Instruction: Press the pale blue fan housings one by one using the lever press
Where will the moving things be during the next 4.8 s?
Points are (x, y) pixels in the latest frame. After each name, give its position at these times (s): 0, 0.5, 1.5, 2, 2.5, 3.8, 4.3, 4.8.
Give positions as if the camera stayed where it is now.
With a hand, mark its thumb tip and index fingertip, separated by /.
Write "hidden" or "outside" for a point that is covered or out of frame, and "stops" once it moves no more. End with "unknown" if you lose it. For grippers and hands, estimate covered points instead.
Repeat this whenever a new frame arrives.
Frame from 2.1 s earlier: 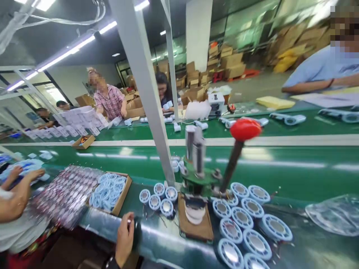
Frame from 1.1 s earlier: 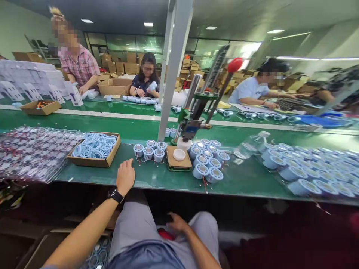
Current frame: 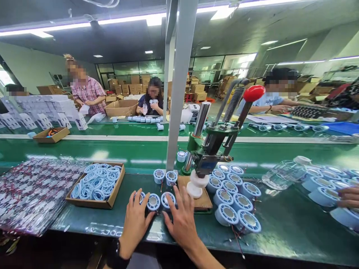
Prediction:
pale blue fan housing: (153, 202) (153, 213) (158, 222) (159, 214) hidden hidden hidden hidden
pale blue fan housing: (168, 200) (160, 200) (160, 202) (164, 197) (276, 209) hidden hidden hidden
pale blue fan housing: (159, 176) (159, 176) (151, 172) hidden hidden hidden hidden hidden
pale blue fan housing: (172, 177) (172, 177) (163, 179) (147, 177) hidden hidden hidden hidden
left hand: (149, 208)/(149, 194) (155, 212)/(155, 198) (164, 184)/(164, 177) (149, 183)/(148, 171) unknown
right hand: (166, 210)/(162, 192) (157, 221)/(156, 195) (159, 239)/(153, 210) (158, 233)/(157, 203) (256, 212)/(271, 199) (212, 156)/(213, 151) unknown

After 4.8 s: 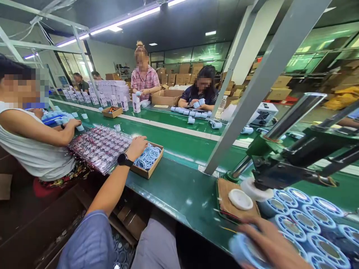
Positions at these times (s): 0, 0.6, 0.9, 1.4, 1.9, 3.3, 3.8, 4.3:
pale blue fan housing: (248, 252) (219, 223) (207, 211) (205, 213) (208, 220) (251, 198) (251, 198) (239, 196)
pale blue fan housing: hidden (191, 173) (191, 172) (191, 172) (191, 172) (191, 172) (196, 178) (192, 180)
pale blue ring cover: hidden (169, 195) (170, 197) (188, 196) (207, 207) hidden hidden hidden
left hand: (147, 145)/(147, 147) (166, 192)/(170, 185) (171, 202)/(172, 185) (190, 203)/(189, 184) (203, 213)/(206, 194) (213, 182)/(216, 169) (198, 180)/(195, 162) (159, 146)/(158, 149)
right hand: (231, 245)/(222, 218) (187, 192)/(181, 181) (209, 221)/(199, 204) (203, 216)/(214, 202) (207, 218)/(221, 201) outside unknown

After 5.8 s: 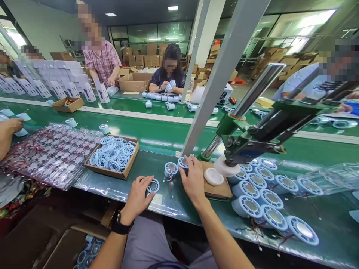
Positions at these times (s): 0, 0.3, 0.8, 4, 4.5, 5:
pale blue fan housing: (183, 163) (171, 163) stops
pale blue fan housing: (171, 170) (170, 186) (178, 200) (182, 161) (185, 164) (185, 164)
pale blue ring cover: (153, 185) (150, 185) (174, 192) hidden hidden hidden
left hand: (150, 191)/(154, 176) (153, 189)/(141, 170) (172, 199)/(166, 175) (141, 132)/(140, 129) (158, 191)/(167, 197) (133, 151)/(135, 151)
right hand: (178, 166)/(180, 157) (168, 190)/(165, 179) (175, 199)/(180, 181) (172, 166)/(168, 159) (177, 174)/(169, 165) (166, 196)/(159, 191)

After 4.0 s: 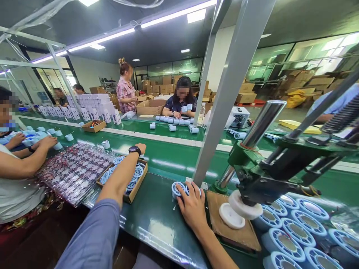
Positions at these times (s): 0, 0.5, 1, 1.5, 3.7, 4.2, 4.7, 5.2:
pale blue fan housing: hidden hidden (170, 225) (195, 243) (232, 209) (231, 211) (233, 212) (237, 211)
left hand: (151, 154)/(150, 151) (163, 224)/(173, 233) (141, 173)/(143, 173) (162, 218)/(165, 208) (247, 224)/(238, 200) (241, 228)/(225, 188) (242, 225)/(227, 190) (198, 197)/(205, 185)
right hand: (181, 194)/(176, 185) (184, 206)/(176, 194) (171, 231)/(164, 224) (195, 257)/(188, 236) unknown

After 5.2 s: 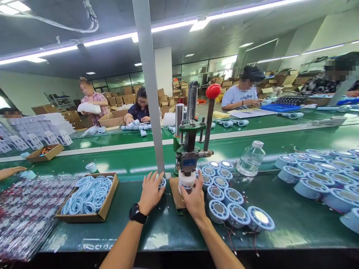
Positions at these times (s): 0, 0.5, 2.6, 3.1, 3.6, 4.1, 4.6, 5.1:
pale blue fan housing: (161, 182) (148, 192) hidden hidden hidden hidden hidden hidden
pale blue fan housing: (187, 186) (182, 204) (243, 223) hidden hidden hidden hidden hidden
pale blue fan housing: hidden hidden (141, 198) (150, 199) (148, 201) (154, 213) (169, 221) (170, 221)
left hand: (162, 188)/(166, 176) (146, 199)/(147, 189) (140, 198)/(143, 192) (152, 208)/(154, 189) (95, 186)/(94, 182) (103, 186)/(105, 188) (136, 212)/(137, 206) (142, 228)/(144, 206)
right hand: (180, 186)/(196, 172) (175, 208)/(187, 193) (224, 227)/(234, 205) unknown

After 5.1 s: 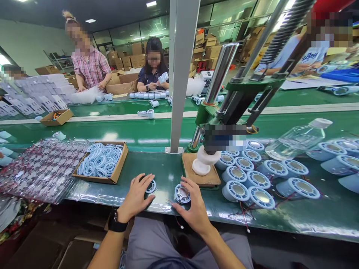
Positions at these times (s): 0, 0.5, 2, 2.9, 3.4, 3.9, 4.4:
press lever with red knob: (331, 7) (331, 7) (298, 4) (294, 0) (294, 244) outside outside
pale blue fan housing: (182, 194) (176, 196) (194, 157) (203, 162) (203, 166) (202, 162) (208, 162)
pale blue ring cover: (149, 185) (173, 188) hidden hidden hidden hidden hidden
left hand: (151, 194)/(154, 176) (172, 198)/(172, 168) (203, 166)/(197, 150) (211, 171)/(205, 151) (207, 171)/(200, 148) (209, 172)/(202, 150) (189, 162)/(189, 148)
right hand: (175, 199)/(180, 183) (174, 199)/(176, 176) outside outside (328, 268)/(309, 258) (287, 81)/(320, 28) (201, 165)/(221, 152)

